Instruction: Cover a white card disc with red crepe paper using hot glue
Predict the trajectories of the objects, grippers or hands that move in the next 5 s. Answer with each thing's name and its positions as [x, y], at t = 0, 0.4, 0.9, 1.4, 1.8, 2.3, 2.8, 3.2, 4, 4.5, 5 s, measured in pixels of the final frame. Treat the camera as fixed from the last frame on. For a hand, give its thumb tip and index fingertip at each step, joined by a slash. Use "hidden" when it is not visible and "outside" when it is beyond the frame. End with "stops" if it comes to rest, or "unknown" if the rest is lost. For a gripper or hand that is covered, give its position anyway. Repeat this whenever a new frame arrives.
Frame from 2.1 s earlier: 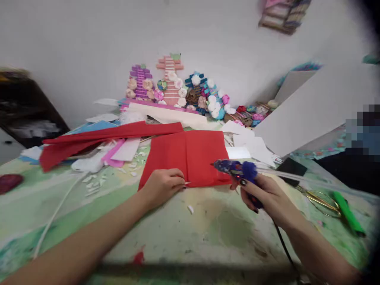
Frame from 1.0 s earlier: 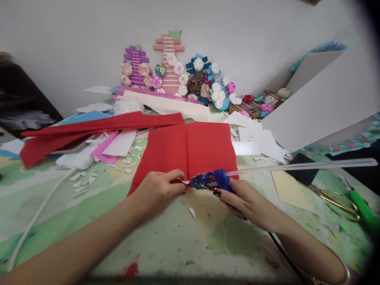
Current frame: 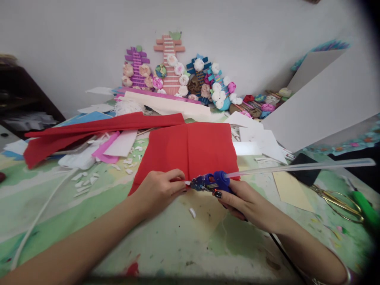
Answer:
blue hot glue gun: [217, 181] [213, 182] [217, 185] [220, 183] [219, 183] [266, 183] [317, 200] [305, 200] [330, 211] stops
left hand: [186, 187]/[186, 188] [186, 186]/[184, 188] [186, 187]/[185, 189] [185, 185]/[186, 186] [185, 185]/[187, 186] [184, 178]/[182, 182] [182, 177]/[183, 177] [190, 179]/[185, 173] [182, 164]/[182, 167] [180, 167]/[186, 164] [180, 183]/[193, 166]
right hand: [216, 190]/[224, 201] [210, 192]/[220, 201] [215, 194]/[218, 203] [216, 191]/[225, 202] [215, 191]/[217, 197] [256, 194]/[245, 202] [308, 213]/[314, 204] [299, 209]/[305, 208] [248, 171]/[244, 156] [233, 169]/[231, 152] [236, 160]/[235, 156]

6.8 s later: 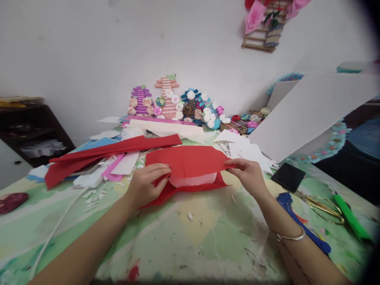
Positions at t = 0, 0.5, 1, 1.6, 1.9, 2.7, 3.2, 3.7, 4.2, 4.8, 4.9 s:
white card disc: [192, 180] hidden hidden hidden hidden hidden hidden [203, 187] [212, 182] [204, 176] [204, 176]
left hand: [166, 176]/[170, 173] [173, 192]/[175, 190] [175, 185]/[181, 184] [162, 185]/[172, 176] [161, 186]/[169, 170] [147, 220]/[145, 215] [151, 190]/[149, 195] [144, 184]/[146, 186] [181, 204]/[190, 201] [188, 200]/[193, 183] [182, 187]/[187, 172]
right hand: [226, 168]/[225, 164] [225, 186]/[221, 187] [222, 187]/[220, 182] [226, 184]/[220, 180] [225, 184]/[221, 179] [234, 188]/[227, 181] [233, 186]/[228, 179] [232, 186]/[228, 178] [229, 176]/[222, 166] [241, 176]/[227, 153] [240, 175]/[226, 156]

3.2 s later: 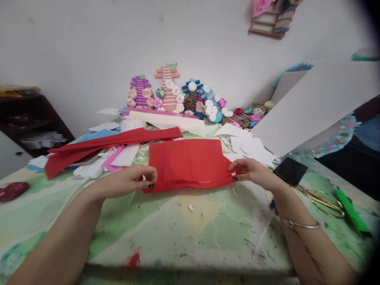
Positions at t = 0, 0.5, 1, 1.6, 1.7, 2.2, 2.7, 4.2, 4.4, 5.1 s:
white card disc: hidden [204, 180] [214, 175] [197, 171] stops
left hand: [152, 181]/[150, 186] [145, 176]/[147, 178] [182, 195]/[191, 193] [189, 192]/[195, 175] [183, 180]/[188, 164] [160, 154]/[153, 137] [156, 166]/[163, 166] [191, 186]/[186, 194] [195, 190]/[190, 197] [197, 192]/[193, 197]
right hand: [235, 179]/[230, 172] [234, 179]/[229, 172] [232, 169]/[225, 159] [245, 168]/[230, 145] [244, 167]/[229, 148] [233, 170]/[232, 170] [232, 185]/[225, 179] [239, 191]/[227, 185] [239, 179]/[231, 176] unknown

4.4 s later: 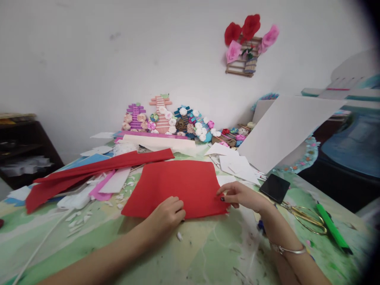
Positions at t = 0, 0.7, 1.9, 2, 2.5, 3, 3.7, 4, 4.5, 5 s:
blue hot glue gun: [262, 226] hidden [166, 155] [167, 154] [167, 160] [166, 165] [181, 194] [178, 186] [179, 160] [181, 162]
folded red crepe paper sheet: [178, 188] [177, 189] [159, 174] [158, 174] [160, 172] [164, 174] [166, 174] [167, 174] [172, 171] [172, 170]
left hand: [183, 215]/[178, 223] [185, 217]/[181, 223] [173, 140]/[174, 142] [173, 140]/[174, 142] [175, 142]/[176, 144] [177, 143]/[178, 146] [179, 146]/[181, 149] [175, 143]/[182, 149] [167, 145]/[184, 144] [170, 143]/[184, 142]

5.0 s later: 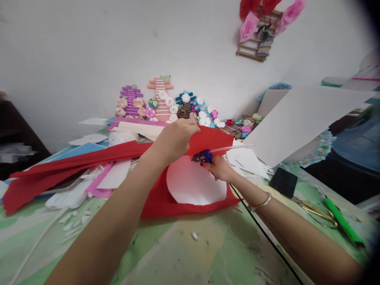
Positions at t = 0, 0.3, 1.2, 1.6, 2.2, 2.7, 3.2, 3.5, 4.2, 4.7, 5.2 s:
blue hot glue gun: [204, 157] [216, 175] [208, 154] [223, 171] [236, 179] [219, 159] [243, 189] [248, 187] [187, 165] [214, 207] [189, 164]
left hand: [183, 133]/[199, 132] [184, 134]/[200, 133] [184, 140]/[205, 134] [184, 140]/[204, 135] [187, 141]/[207, 136] [188, 139]/[210, 132] [189, 141]/[211, 134] [185, 140]/[208, 139] [185, 139]/[199, 141] [185, 140]/[203, 141] [187, 143]/[204, 142]
right hand: [203, 164]/[204, 168] [214, 183]/[205, 178] [206, 160]/[207, 164] [222, 179]/[213, 175] [232, 188]/[224, 185] [217, 165]/[219, 168] [240, 196]/[229, 189] [241, 195]/[228, 184] [187, 173]/[183, 170] [214, 217]/[205, 215] [184, 170]/[181, 168]

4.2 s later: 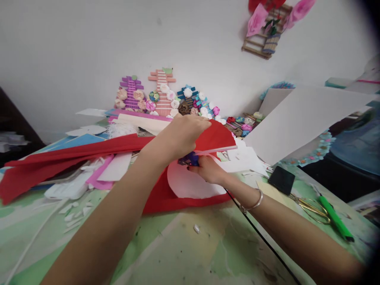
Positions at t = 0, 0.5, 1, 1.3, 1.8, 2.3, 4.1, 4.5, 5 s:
blue hot glue gun: [191, 160] [218, 200] [193, 158] [196, 152] [212, 177] [197, 169] [295, 211] [308, 226] [308, 226]
folded red crepe paper sheet: [185, 162] [188, 161] [188, 161] [187, 162] [188, 160] [191, 158] [203, 177] [202, 181] [206, 179]
left hand: [191, 133]/[205, 136] [191, 134]/[208, 136] [193, 137]/[209, 137] [196, 136]/[207, 139] [193, 136]/[210, 137] [194, 138]/[210, 141] [205, 151]/[224, 154] [207, 159]/[225, 166] [200, 180]/[201, 184]
right hand: [189, 168]/[185, 165] [218, 211]/[208, 209] [187, 165]/[184, 163] [189, 160]/[190, 160] [210, 188]/[202, 184] [193, 180]/[184, 171] [282, 205]/[273, 200] [241, 168]/[231, 175] [243, 172]/[244, 178]

